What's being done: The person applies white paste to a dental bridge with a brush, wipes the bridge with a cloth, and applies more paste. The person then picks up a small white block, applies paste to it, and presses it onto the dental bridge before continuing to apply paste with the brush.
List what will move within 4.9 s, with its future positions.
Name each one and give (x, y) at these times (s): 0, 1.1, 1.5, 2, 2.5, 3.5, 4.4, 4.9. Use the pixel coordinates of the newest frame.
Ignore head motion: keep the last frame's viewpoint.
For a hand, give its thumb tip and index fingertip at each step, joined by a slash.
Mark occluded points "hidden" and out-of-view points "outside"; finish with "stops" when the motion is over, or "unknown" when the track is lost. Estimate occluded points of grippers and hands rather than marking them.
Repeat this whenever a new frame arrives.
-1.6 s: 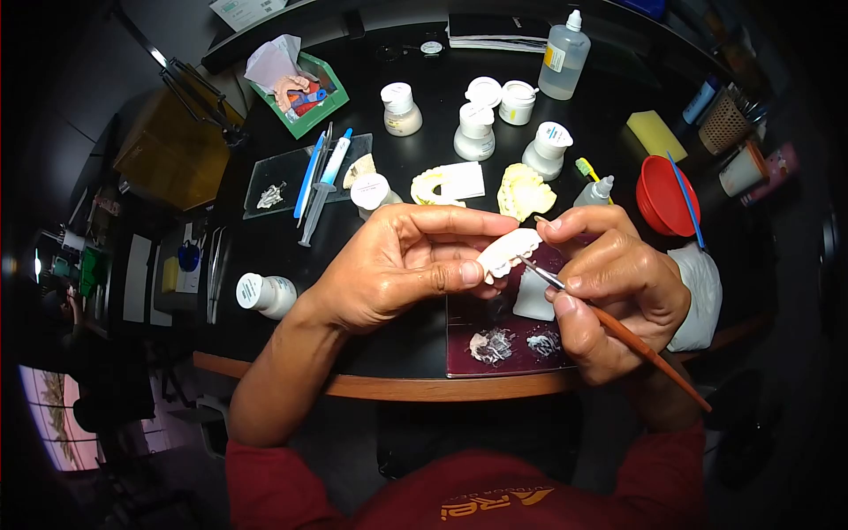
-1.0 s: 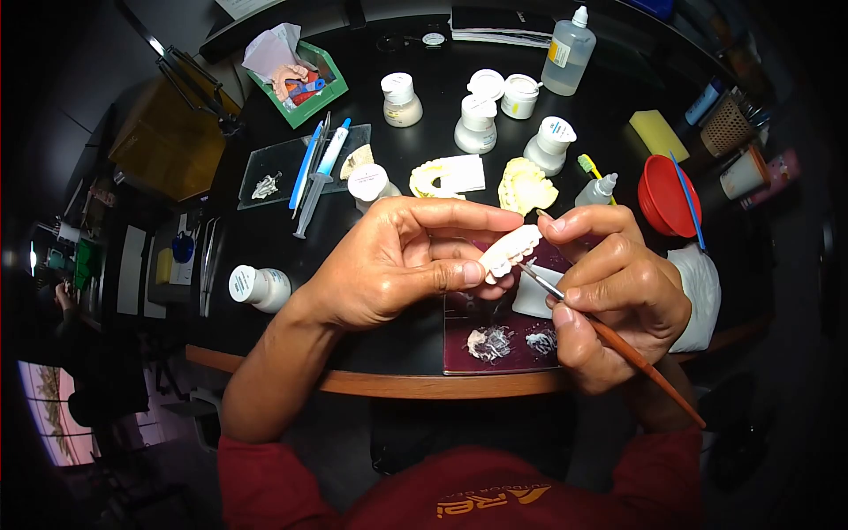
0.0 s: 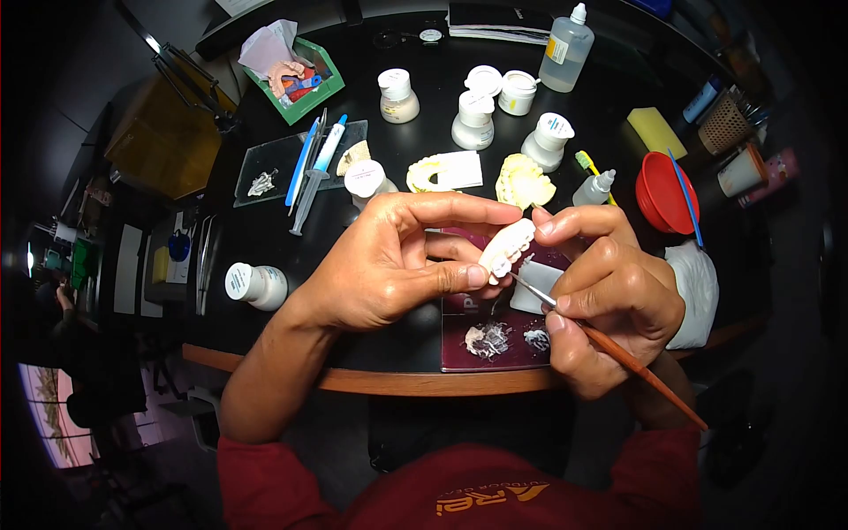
fine brush with brown wooden handle: (607, 344) (603, 336) (600, 340) (604, 336) (592, 346) (585, 348) (589, 349) (599, 349)
right hand: (556, 310)/(569, 310) (554, 303)/(559, 305) (548, 306)/(555, 307) (555, 304)/(563, 302) (542, 310)/(550, 308) (530, 314)/(539, 308) (538, 311)/(547, 307) (550, 310)/(559, 312)

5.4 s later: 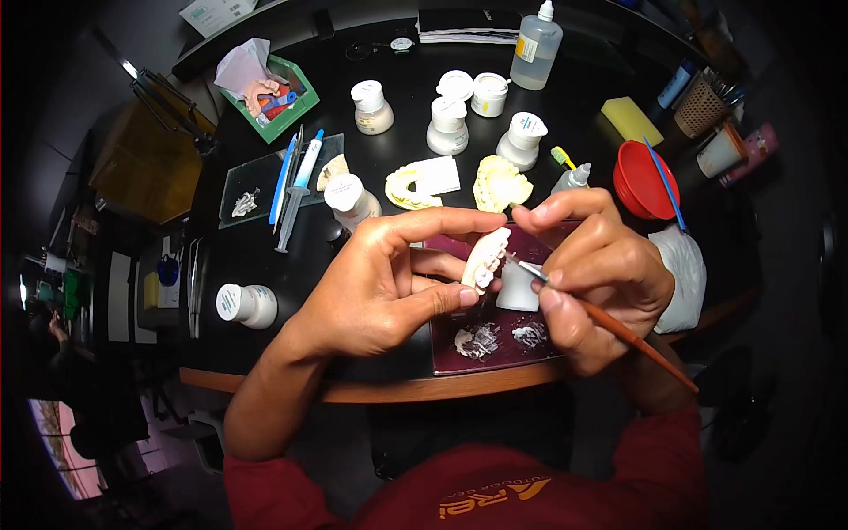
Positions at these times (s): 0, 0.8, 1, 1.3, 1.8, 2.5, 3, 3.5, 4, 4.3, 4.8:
plaster dental model with white bridge: (486, 258) (470, 227) (474, 222) (481, 231) (476, 238) (483, 244) stops
fine brush with brown wooden handle: (606, 319) (588, 284) (596, 273) (590, 272) (589, 302) (588, 319) (587, 323) stops
left hand: (471, 301)/(492, 221) (463, 248)/(439, 200) (447, 229)/(433, 194) (468, 256)/(451, 230) (459, 264)/(441, 254) (465, 270)/(448, 261) (465, 276)/(446, 269) (467, 279)/(451, 264) (467, 278)/(453, 261) stops
right hand: (546, 288)/(557, 280) (499, 266)/(525, 238) (516, 243)/(536, 225) (521, 238)/(532, 221) (548, 278)/(556, 263) (538, 285)/(559, 279) (532, 286)/(557, 286) (534, 285)/(550, 278) (534, 287)/(552, 280) (535, 285)/(553, 281) (527, 287)/(551, 284)

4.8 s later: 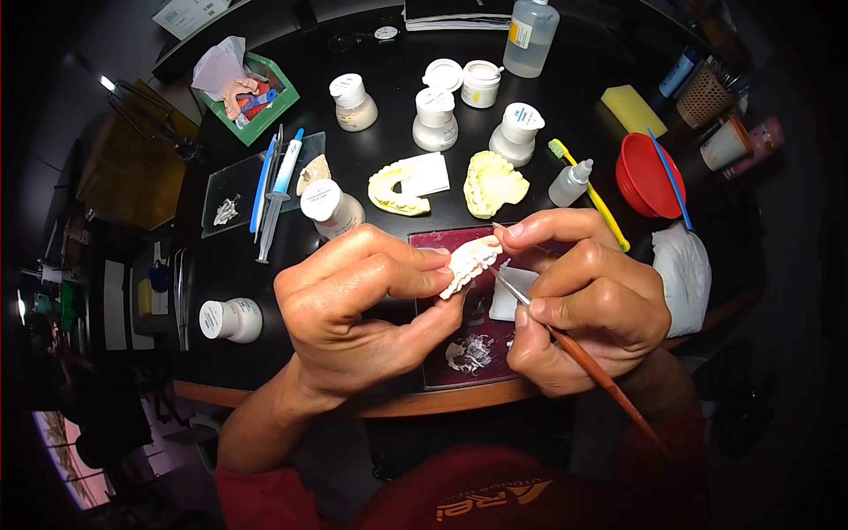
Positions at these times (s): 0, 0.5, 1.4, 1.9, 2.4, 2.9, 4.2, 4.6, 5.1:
plaster dental model with white bridge: (470, 262) (471, 263) (473, 266) (473, 265) (471, 251) (468, 253) (469, 258) (466, 249) (449, 232)
fine brush with brown wooden handle: (580, 356) (582, 358) (583, 357) (582, 358) (603, 339) (598, 344) (592, 334) (601, 318) (554, 404)
left hand: (452, 292)/(434, 277) (453, 292)/(435, 281) (459, 295)/(432, 295) (459, 294)/(429, 299) (448, 270)/(438, 247) (449, 269)/(433, 249) (450, 283)/(427, 266) (449, 274)/(427, 254) (425, 243)/(414, 238)
right hand: (521, 308)/(548, 311) (527, 313)/(550, 314) (526, 315)/(549, 317) (526, 315)/(552, 315) (531, 295)/(555, 299) (538, 297)/(547, 291) (535, 285)/(542, 278) (555, 283)/(569, 281) (537, 376)/(544, 385)

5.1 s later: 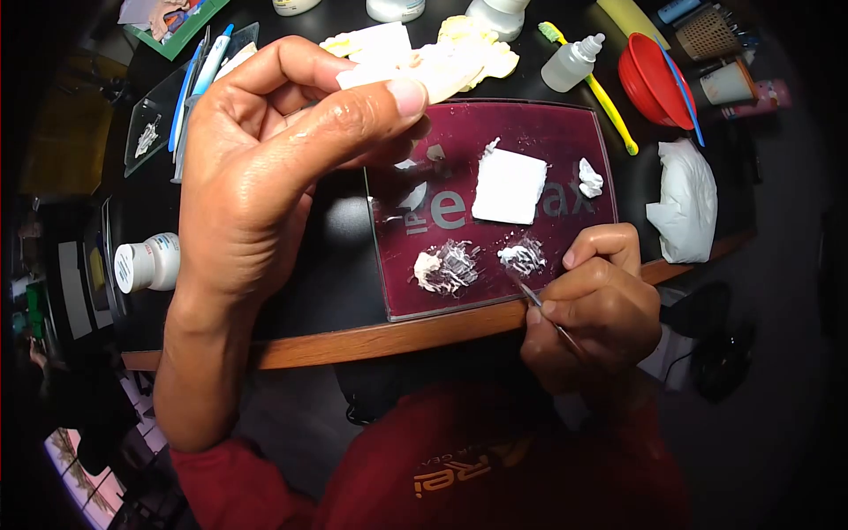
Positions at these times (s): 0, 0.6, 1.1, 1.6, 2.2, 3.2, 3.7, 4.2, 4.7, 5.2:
plaster dental model with white bridge: (417, 74) (416, 91) (419, 94) (456, 119) (476, 136) (478, 137) (483, 144) (488, 153) (491, 154) (493, 160)
fine brush with brown wooden handle: (570, 341) (650, 352) (638, 350) (652, 338) (629, 305) (601, 307) (614, 313) (605, 336) (607, 343) (607, 345)
left hand: (376, 91)/(359, 89) (383, 124)/(350, 108) (388, 133)/(357, 109) (424, 159)/(385, 122) (454, 170)/(407, 146) (455, 175)/(407, 151) (453, 188)/(404, 155) (453, 198)/(401, 166) (464, 205)/(402, 174) (460, 204)/(409, 177)
right hand: (542, 301)/(559, 314) (615, 293)/(628, 308) (606, 299)/(621, 309) (617, 290)/(643, 301) (541, 204)/(607, 204) (525, 215)/(578, 221) (533, 224)/(592, 228) (530, 248)/(582, 258) (532, 249)/(587, 276) (532, 251)/(591, 279)

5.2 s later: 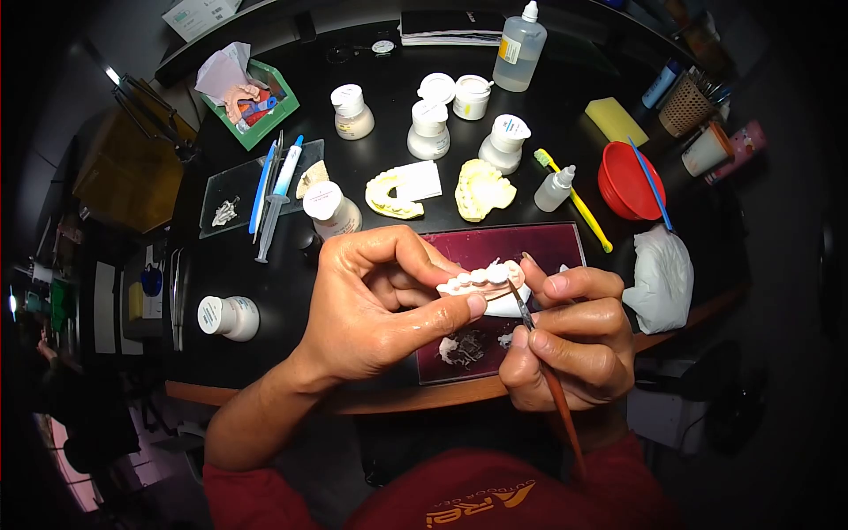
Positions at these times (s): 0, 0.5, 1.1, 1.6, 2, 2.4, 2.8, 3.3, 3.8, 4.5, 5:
fine brush with brown wooden handle: (550, 378) (549, 370) (561, 370) (694, 193) (724, 315) (656, 352) (565, 369) stops
right hand: (507, 329)/(530, 339) (506, 326)/(527, 332) (524, 321)/(549, 325) (656, 191)/(657, 190) (688, 288)/(689, 289) (623, 320)/(646, 301) (525, 332)/(554, 327) (520, 333)/(552, 326) (521, 322)/(549, 319) stops

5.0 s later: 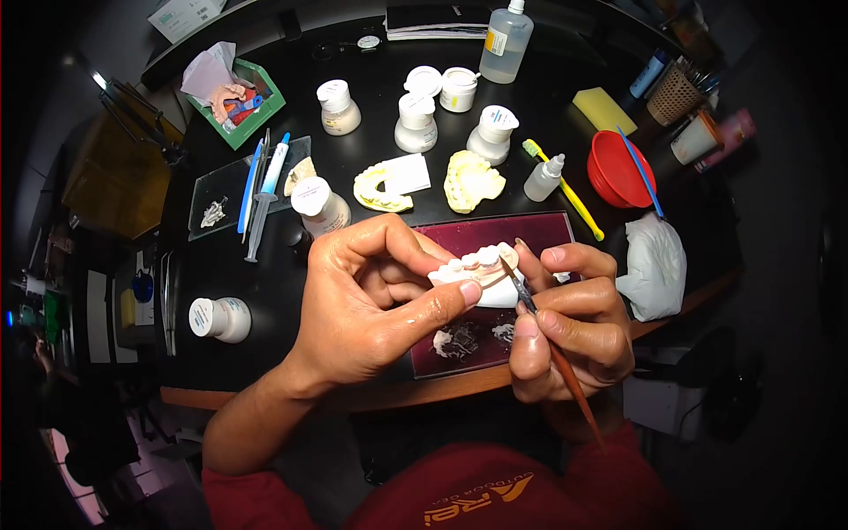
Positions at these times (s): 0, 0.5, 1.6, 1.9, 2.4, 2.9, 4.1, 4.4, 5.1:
right hand: (512, 314)/(541, 311) (512, 313)/(543, 312) (516, 325)/(547, 327) (517, 327)/(554, 326) (517, 331)/(552, 327) (515, 330)/(549, 326) (514, 326)/(542, 326) (509, 327)/(538, 329) (511, 319)/(539, 322)

